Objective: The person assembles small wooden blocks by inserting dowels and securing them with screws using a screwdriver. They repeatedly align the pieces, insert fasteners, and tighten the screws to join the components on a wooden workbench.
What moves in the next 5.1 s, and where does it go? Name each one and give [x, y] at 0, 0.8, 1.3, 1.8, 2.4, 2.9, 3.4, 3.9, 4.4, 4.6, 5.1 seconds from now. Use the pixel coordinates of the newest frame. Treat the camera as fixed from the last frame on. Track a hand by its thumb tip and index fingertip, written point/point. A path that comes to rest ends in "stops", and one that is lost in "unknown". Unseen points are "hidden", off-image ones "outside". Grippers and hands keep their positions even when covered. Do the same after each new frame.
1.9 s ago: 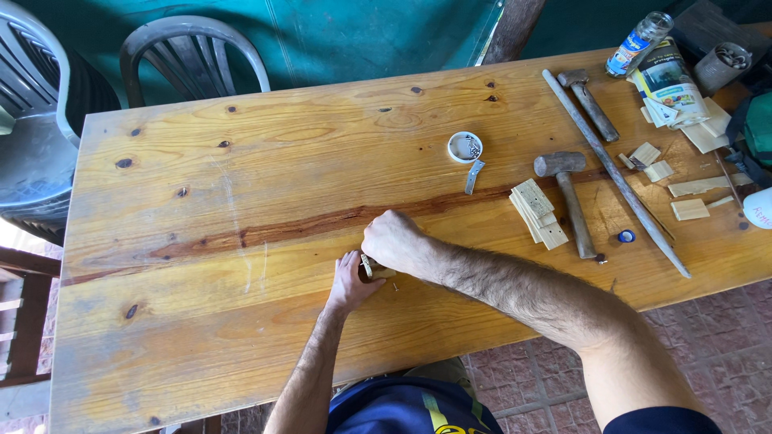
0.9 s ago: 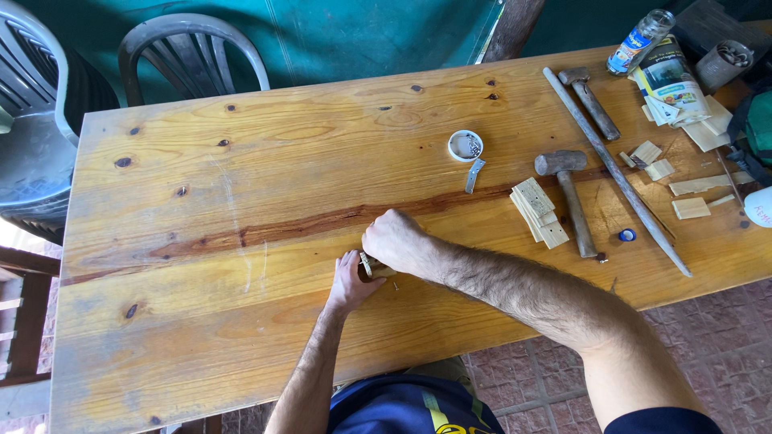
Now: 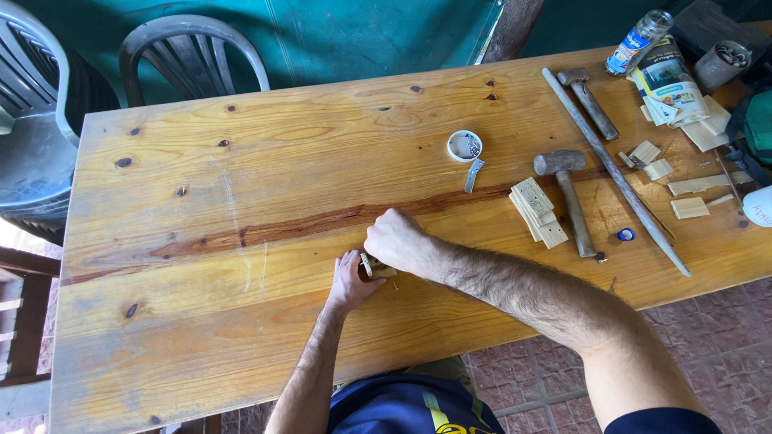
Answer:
screwdriver with black handle: hidden hidden hidden [405, 223] [392, 264] [395, 257] [382, 242] [375, 248] [377, 250] [376, 251] [381, 247]
left hand: [386, 285]/[369, 258] [387, 288]/[368, 264] [384, 288]/[369, 260] [383, 284]/[370, 254] [381, 282]/[368, 241] [381, 285]/[370, 244] [379, 284]/[371, 247] [382, 286]/[374, 249] [380, 288]/[375, 252] stops
right hand: [384, 242]/[388, 249] [382, 242]/[387, 250] [385, 241]/[388, 249] [411, 224]/[419, 225] [390, 288]/[402, 284] [401, 276]/[404, 277] [390, 261]/[388, 253] stops

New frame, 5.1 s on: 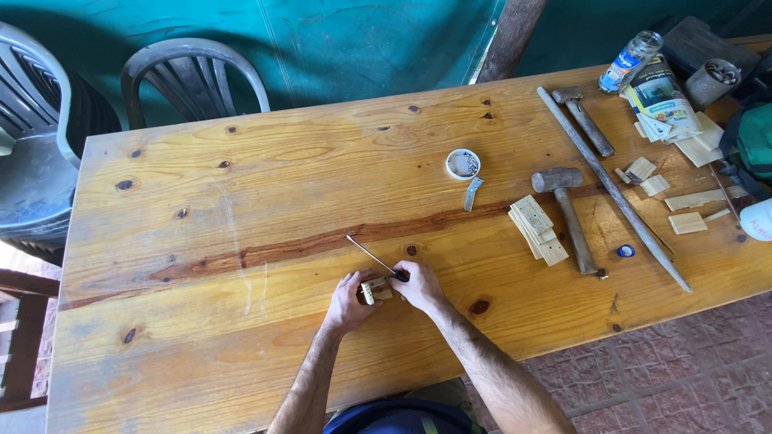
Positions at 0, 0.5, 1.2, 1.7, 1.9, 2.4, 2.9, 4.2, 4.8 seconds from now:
small wooden block assembly with metal bracket: [376, 291] [376, 291] [375, 290] [374, 290] [373, 288] [373, 287] [370, 282] [347, 277] [347, 277]
screwdriver with black handle: [384, 264] [379, 265] [378, 264] [375, 268] [376, 266] [381, 263] [391, 253] [402, 258] [415, 277]
left hand: [383, 306]/[377, 272] [383, 306]/[378, 273] [384, 306]/[377, 272] [385, 305]/[377, 272] [384, 305]/[377, 272] [382, 304]/[375, 272] [379, 300]/[368, 264] [360, 271]/[359, 266] [359, 272]/[359, 266]
right hand: [389, 280]/[390, 274] [388, 281]/[387, 272] [385, 282]/[383, 271] [387, 283]/[383, 273] [387, 282]/[381, 271] [387, 280]/[386, 270] [383, 282]/[391, 271] [411, 272]/[410, 263] [434, 284]/[424, 275]

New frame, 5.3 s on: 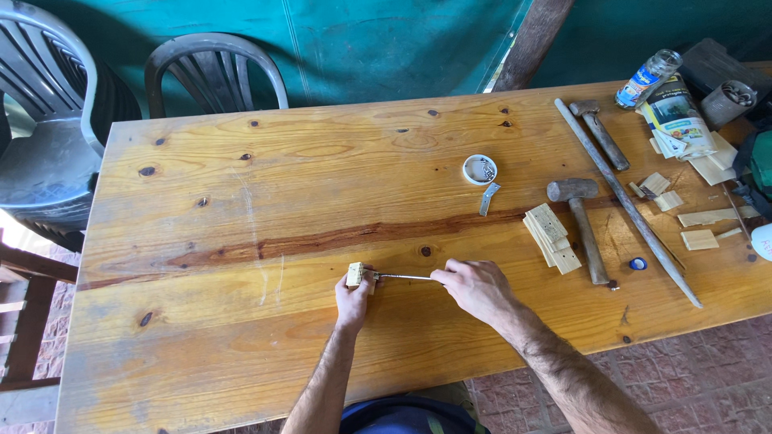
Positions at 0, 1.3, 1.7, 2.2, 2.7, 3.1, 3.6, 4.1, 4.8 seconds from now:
right hand: [447, 283]/[436, 281] [431, 276]/[426, 262] [430, 277]/[429, 263] [433, 282]/[436, 269] [437, 278]/[436, 260] [435, 273]/[440, 263] [433, 274]/[443, 265] [433, 280]/[430, 263] [431, 279]/[432, 261]

